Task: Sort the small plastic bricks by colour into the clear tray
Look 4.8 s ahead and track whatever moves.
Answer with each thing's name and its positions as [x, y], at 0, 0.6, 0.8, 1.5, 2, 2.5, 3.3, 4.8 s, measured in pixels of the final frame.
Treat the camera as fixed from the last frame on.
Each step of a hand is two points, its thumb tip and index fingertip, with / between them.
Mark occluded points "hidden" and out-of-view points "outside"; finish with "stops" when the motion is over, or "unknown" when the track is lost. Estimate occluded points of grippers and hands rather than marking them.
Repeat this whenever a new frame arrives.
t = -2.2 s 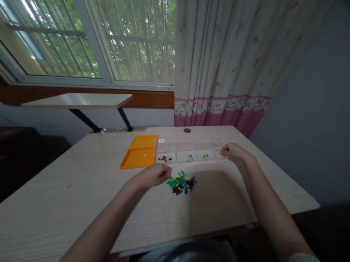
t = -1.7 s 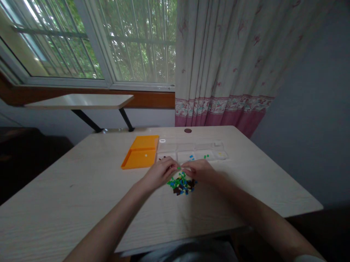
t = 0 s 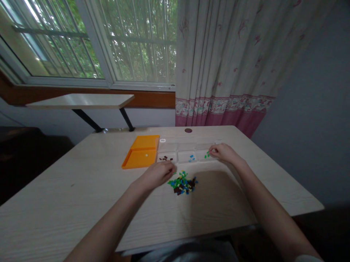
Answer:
small green brick: hidden [179, 169] [180, 171] [187, 163] [195, 153] [199, 152] [201, 156] [201, 156]
left hand: [173, 172]/[174, 174] [177, 170]/[176, 171] [177, 171]/[177, 172] [167, 179]/[168, 180] [167, 181]/[170, 183] [177, 169]/[175, 171] [181, 170]/[179, 173] [172, 169]/[171, 173]
right hand: [211, 153]/[209, 153] [186, 169]/[184, 166] [183, 173]/[181, 170] [189, 165]/[187, 164] [198, 154]/[195, 154] [201, 154]/[198, 153] [182, 172]/[182, 171] [222, 153]/[221, 153]

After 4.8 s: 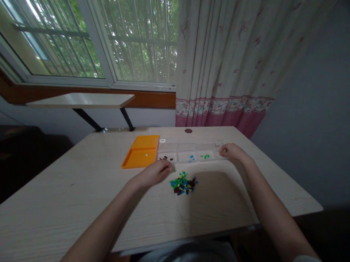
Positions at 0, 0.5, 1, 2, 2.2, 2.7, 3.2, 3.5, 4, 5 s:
small green brick: [173, 169] [175, 166] [180, 169] [192, 157] [206, 148] hidden hidden hidden hidden hidden
small blue brick: hidden hidden hidden hidden [174, 179] [178, 168] [181, 170] [185, 164] [191, 156] hidden
left hand: [172, 169]/[171, 174] [174, 166]/[174, 169] [178, 169]/[179, 171] [173, 186]/[174, 184] [174, 181]/[175, 180] [176, 168]/[178, 169] [180, 170]/[179, 174] [175, 176]/[174, 178] [169, 183]/[169, 183] [166, 178]/[169, 181]
right hand: [222, 154]/[221, 154] [217, 150]/[216, 151] [181, 173]/[179, 169] [194, 158]/[193, 157] [207, 150]/[205, 148] [211, 152]/[209, 152] [183, 173]/[179, 169] [187, 166]/[185, 163] [193, 158]/[191, 155] [189, 165]/[186, 164]

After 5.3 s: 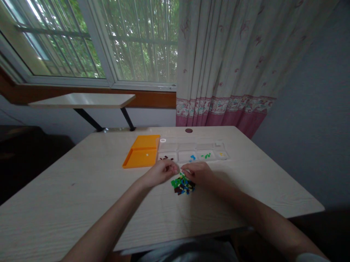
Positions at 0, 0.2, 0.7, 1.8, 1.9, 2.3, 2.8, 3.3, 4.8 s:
small green brick: hidden [180, 170] [181, 171] [210, 150] [210, 150] hidden hidden hidden hidden
small green brick: hidden hidden hidden hidden hidden hidden [181, 172] [181, 174] [204, 152]
left hand: [177, 172]/[176, 174] [181, 171]/[179, 172] [182, 172]/[179, 174] [171, 185]/[169, 183] [171, 186]/[170, 183] [169, 184]/[168, 184] [179, 172]/[177, 175] [178, 175]/[177, 177] [177, 178]/[173, 177]
right hand: [184, 171]/[182, 170] [183, 171]/[182, 170] [183, 172]/[183, 172] [212, 150]/[212, 150] [212, 151]/[212, 151] [212, 150]/[211, 150] [184, 176]/[182, 173] [184, 176]/[183, 176] [206, 151]/[204, 151]

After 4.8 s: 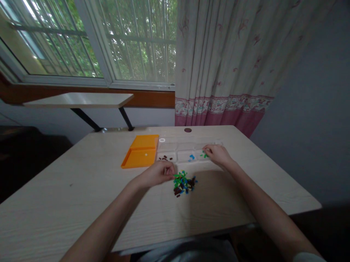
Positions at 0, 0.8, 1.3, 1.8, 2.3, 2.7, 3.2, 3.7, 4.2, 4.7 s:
long green brick: hidden [180, 171] [184, 162] [190, 155] [203, 150] [203, 153] hidden hidden hidden hidden
small blue brick: hidden hidden hidden hidden hidden hidden hidden [180, 168] [188, 160] [192, 156]
left hand: [176, 178]/[172, 177] [178, 173]/[174, 175] [176, 174]/[176, 172] [172, 183]/[172, 184] [171, 182]/[172, 183] [170, 181]/[172, 183] [178, 168]/[176, 171] [180, 167]/[177, 172] [175, 174]/[171, 177] [167, 185]/[166, 184]
right hand: [205, 151]/[203, 151] [182, 174]/[182, 171] [188, 165]/[186, 162] [194, 157]/[192, 154] [205, 151]/[205, 151] [206, 151]/[206, 150] [184, 170]/[182, 167] [182, 170]/[180, 169] [190, 161]/[188, 160] [194, 156]/[193, 156]

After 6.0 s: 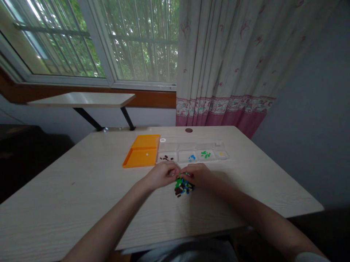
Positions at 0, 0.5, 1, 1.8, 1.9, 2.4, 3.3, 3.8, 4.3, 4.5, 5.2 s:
small green brick: [180, 174] [191, 156] [205, 151] [205, 151] hidden hidden hidden hidden hidden hidden hidden
tiny white brick: hidden hidden hidden hidden hidden [182, 166] [182, 165] [178, 162] [145, 155] stops
left hand: [175, 175]/[177, 177] [177, 172]/[179, 174] [177, 173]/[178, 176] [178, 171]/[178, 174] [178, 171]/[179, 173] [184, 166]/[181, 169] [182, 167]/[182, 167] [176, 164]/[177, 163] [144, 157]/[143, 158] [143, 159]/[142, 158] [181, 168]/[181, 168]
right hand: [182, 176]/[181, 175] [193, 158]/[191, 157] [207, 151]/[205, 151] [207, 151]/[206, 152] [203, 153]/[201, 153] [184, 168]/[184, 167] [186, 167]/[184, 166] [190, 172]/[188, 173] [190, 173]/[188, 173] [190, 172]/[188, 173] [185, 168]/[184, 167]

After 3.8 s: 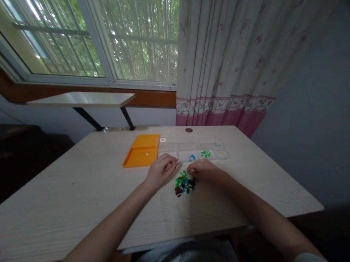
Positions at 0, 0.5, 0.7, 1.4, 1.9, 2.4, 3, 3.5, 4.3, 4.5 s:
tiny white brick: [178, 162] [145, 155] stops
small green brick: hidden hidden hidden hidden [183, 166] [190, 158] [202, 151] [204, 151] hidden hidden
small yellow brick: hidden hidden hidden hidden hidden hidden hidden [182, 166] [183, 164] [187, 161]
left hand: [176, 163]/[177, 163] [144, 157]/[143, 157] [143, 158]/[143, 158] [181, 167]/[181, 168] [181, 167]/[182, 168] [178, 171]/[183, 170] [180, 172]/[183, 173] [180, 166]/[182, 167] stops
right hand: [190, 172]/[188, 173] [190, 172]/[188, 173] [190, 172]/[188, 173] [186, 167]/[184, 166] [184, 169]/[183, 166] [191, 159]/[190, 158] [204, 152]/[202, 151] [206, 152]/[204, 153] [185, 166]/[184, 165] [188, 162]/[187, 161]

